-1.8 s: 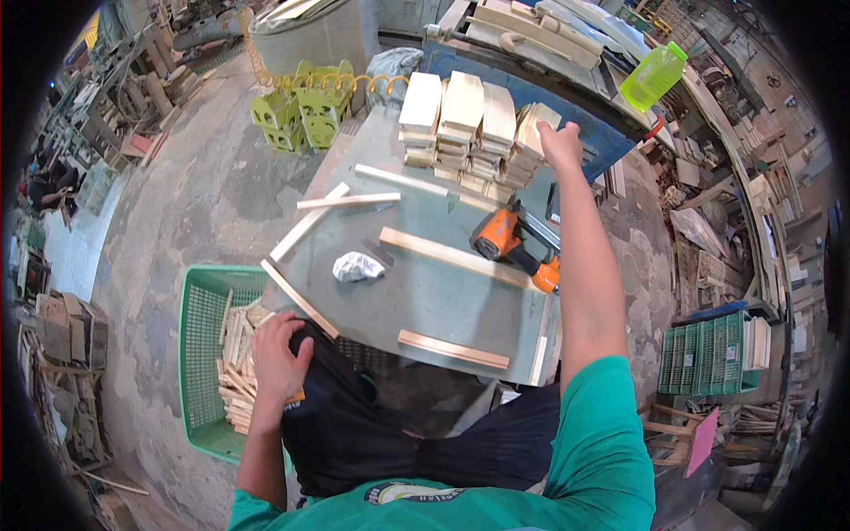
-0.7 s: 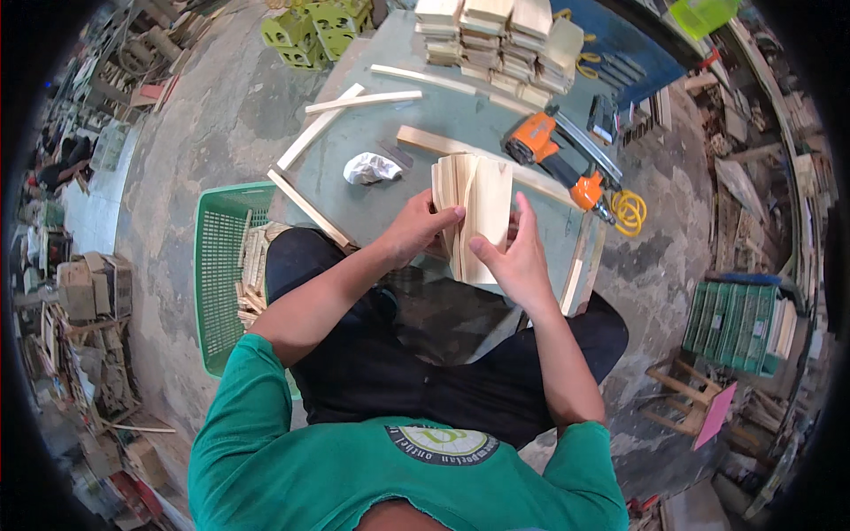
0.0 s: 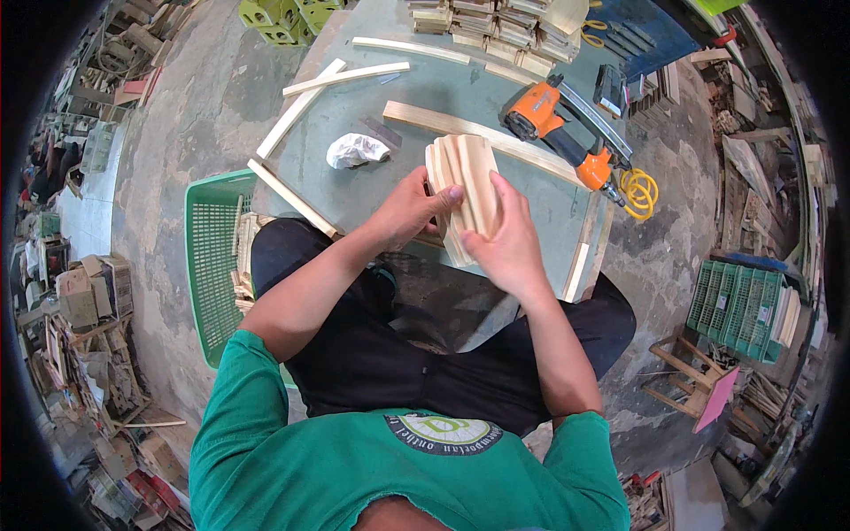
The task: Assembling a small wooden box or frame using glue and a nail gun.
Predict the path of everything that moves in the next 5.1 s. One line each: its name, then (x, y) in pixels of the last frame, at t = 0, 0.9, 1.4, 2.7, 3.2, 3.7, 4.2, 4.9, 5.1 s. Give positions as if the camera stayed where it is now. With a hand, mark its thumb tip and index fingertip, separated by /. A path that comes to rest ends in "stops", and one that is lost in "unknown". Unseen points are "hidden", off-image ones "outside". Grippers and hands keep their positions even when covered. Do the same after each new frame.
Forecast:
stack of wooden panels: (464, 192) (446, 161) (446, 161) (588, 0) (565, 7) stops
tapered grooved wooden panel: hidden (467, 200) (488, 263) (281, 248) (261, 241) (272, 232) (363, 236) (338, 253) (298, 286)
tapered grooved wooden panel: hidden (502, 199) hidden hidden hidden hidden (400, 249) (458, 213) (458, 213)
left hand: (461, 187)/(448, 184) (491, 247)/(490, 186) (452, 247)/(517, 246) (245, 231)/(288, 209) (222, 216)/(270, 192) (246, 188)/(295, 182) (402, 204)/(386, 186) (321, 208)/(354, 202) (240, 247)/(311, 231)
right hand: (468, 232)/(499, 178) (488, 274)/(508, 183) (512, 275)/(474, 214) (566, 13)/(605, 18) (678, 235)/(672, 226) (527, 350)/(527, 352) (574, 336)/(570, 335) (375, 180)/(383, 162) (334, 154)/(363, 142)

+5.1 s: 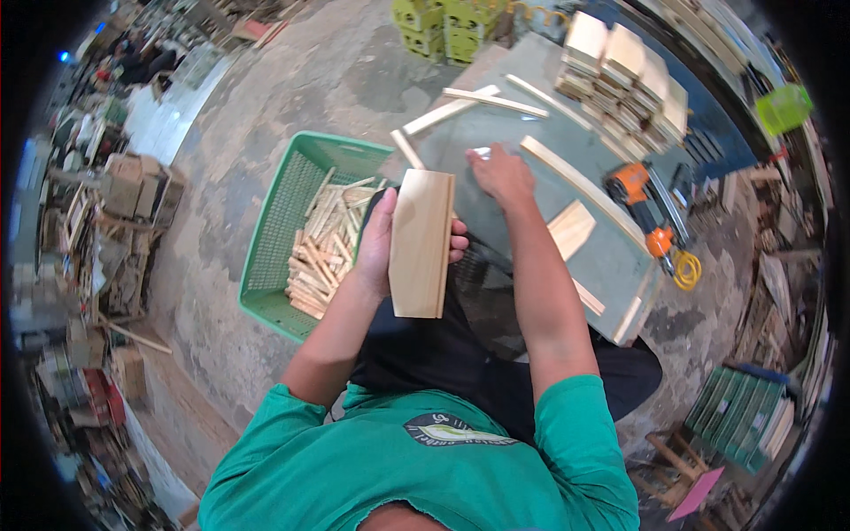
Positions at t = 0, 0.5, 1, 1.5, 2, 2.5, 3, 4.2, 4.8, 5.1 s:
tapered grooved wooden panel: (421, 243) (477, 278) (555, 368) (583, 393) (581, 396) (587, 391) (582, 386) hidden (621, 399) (621, 397)
white glue pouch: (481, 154) (553, 286) (581, 362) (593, 375) (586, 380) (579, 375) (568, 372) (542, 368) (534, 367) (531, 366)
left hand: (385, 187)/(451, 203) (438, 214)/(498, 233) (502, 295)/(548, 309) (526, 369)/(554, 317) (529, 391)/(557, 323) (511, 364)/(540, 303) (510, 368)/(537, 308) unknown
right hand: (469, 157)/(490, 160) (588, 267)/(568, 249) (596, 350)/(586, 331) (575, 366)/(590, 354) (568, 365)/(581, 354) (567, 361)/(575, 353) (552, 356)/(556, 347) (526, 355)/(531, 354) (519, 357)/(522, 356) (515, 357)/(517, 359)

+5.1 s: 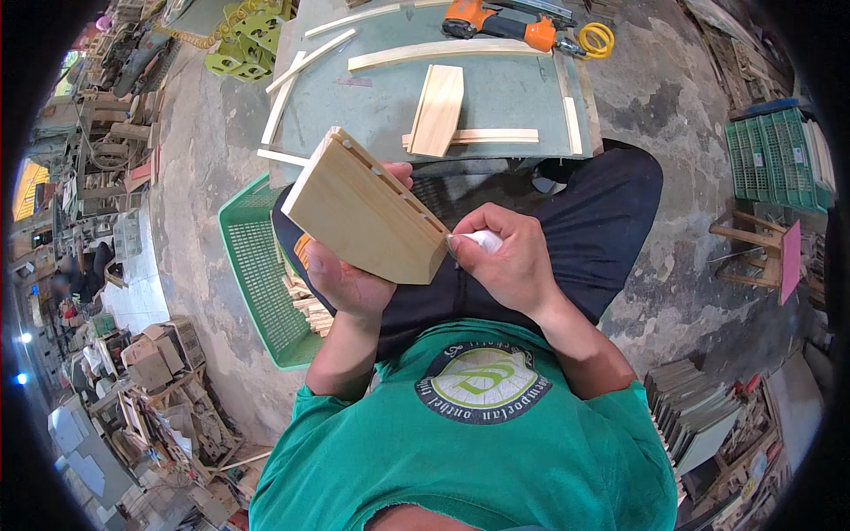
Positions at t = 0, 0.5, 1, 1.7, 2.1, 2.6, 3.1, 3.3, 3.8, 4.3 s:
tapered grooved wooden panel: (365, 210) (345, 147) (375, 129) stops
tapered grooved wooden panel: (436, 110) (436, 110) (436, 110) (417, 106) (466, 197) (474, 213) (455, 201) (447, 196) (414, 179) (403, 140)
white glue pouch: (481, 240) (509, 239) (534, 226) (548, 205) (525, 179) (533, 189) (523, 207) (522, 214) (522, 227) (532, 221)
left hand: (299, 251)/(355, 151) (306, 120)/(335, 110) (378, 105)/(378, 79) (427, 90)/(436, 82) (447, 238)/(479, 159) (471, 280)/(488, 157) (454, 279)/(469, 144) (444, 285)/(473, 138) (391, 276)/(447, 117) (350, 104)/(419, 99)
right hand: (455, 243)/(461, 242) (526, 188)/(499, 201) (550, 195)/(533, 197) (552, 179)/(547, 174) (516, 175)/(521, 156) (518, 187)/(526, 167) (511, 203)/(513, 190) (507, 208)/(510, 198) (508, 219)/(513, 216) (533, 194)/(526, 195)

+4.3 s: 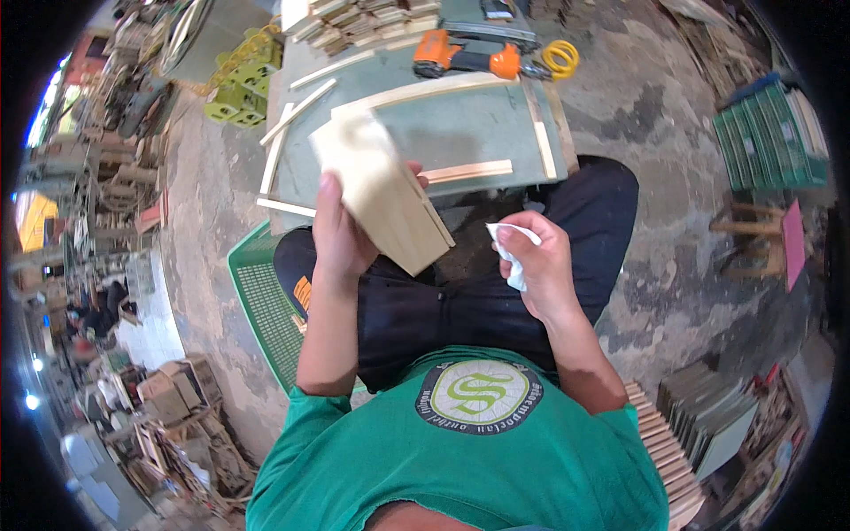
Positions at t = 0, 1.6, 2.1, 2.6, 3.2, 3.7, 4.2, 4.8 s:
tapered grooved wooden panel: (381, 190) (377, 155) stops
white glue pouch: (511, 252) (627, 159) (636, 166) (561, 132) (486, 108) stops
thin wooden stick: (297, 112) (297, 112) (313, 106) (313, 132) stops
left hand: (325, 166)/(391, 150) (311, 169)/(310, 167) (303, 124)/(303, 123) (277, 260)/(279, 257) (356, 347)/(357, 362) (352, 348)/(356, 364) (358, 347)/(359, 360) (360, 336)/(359, 351)
right hand: (503, 229)/(498, 230) (639, 133)/(634, 131) (645, 142)/(648, 140) (583, 109)/(580, 98) (611, 102)/(617, 89) (677, 155)/(687, 148) stops

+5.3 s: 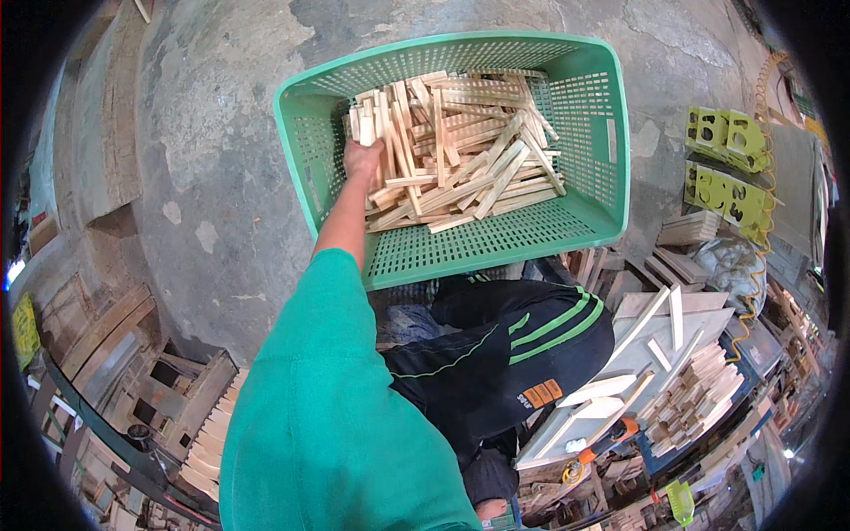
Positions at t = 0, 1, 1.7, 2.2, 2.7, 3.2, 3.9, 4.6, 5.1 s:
bundle of wooden strips: (364, 130) (363, 114) (560, 393) (547, 460) (570, 433) (576, 442) (576, 442) (576, 442) (581, 418)
grooved wooden strip: hidden hidden hidden hidden (566, 414) (563, 418) (521, 469) (499, 461) (547, 418)
grooved wooden strip: hidden hidden hidden hidden (565, 423) (570, 437) (519, 463) (498, 456) (547, 402)
left hand: (379, 140)/(359, 140) (376, 129)/(350, 118) (603, 395)/(642, 244) (541, 457)/(546, 441) (586, 425)/(571, 413) (593, 422)/(582, 415) (539, 479)/(561, 460) (534, 462)/(556, 444) (600, 411)/(622, 381)
right hand: (501, 500)/(500, 500) (501, 495)/(498, 495) (540, 465)/(551, 457) (510, 463)/(540, 448) (565, 437)/(564, 421) (561, 448)/(563, 437) (500, 472)/(526, 462) (477, 466)/(497, 457) (569, 418)/(591, 426)

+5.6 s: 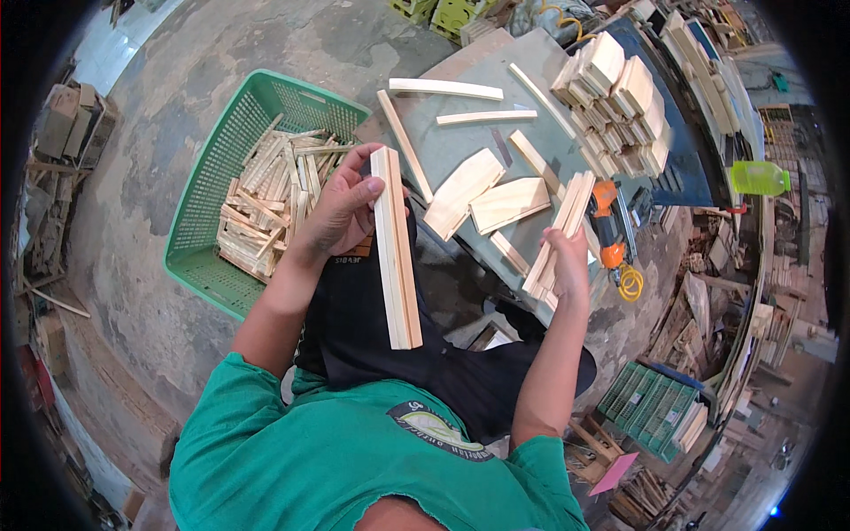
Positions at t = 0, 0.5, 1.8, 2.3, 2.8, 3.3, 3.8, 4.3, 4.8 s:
white glue pouch: (577, 255) (577, 255) (577, 255) (577, 255) (577, 255) (581, 254) (585, 339) (572, 379) (574, 405)
bundle of wooden strips: (560, 235) (490, 117) hidden hidden hidden hidden hidden hidden hidden
grooved wooden strip: (390, 250) (402, 250) (387, 251) (550, 249) (500, 308) (469, 287) (492, 310) (517, 353) (526, 376)
grooved wooden strip: (405, 250) hidden hidden (557, 252) (543, 259) stops
left hand: (378, 181)/(386, 151) (387, 183)/(397, 154) (343, 214)/(326, 166) (395, 222)/(398, 209) (490, 319)/(513, 285) (466, 299)/(466, 289) (492, 313)/(496, 305) (510, 369)/(525, 350) (516, 393)/(531, 380)
right hand: (546, 229)/(555, 217) (482, 100)/(473, 108) (400, 293)/(411, 274) (543, 277)/(556, 276) (524, 316)/(529, 301) (575, 256)/(587, 250) (613, 345)/(593, 314) (573, 374)/(582, 352) (563, 394)/(575, 383)

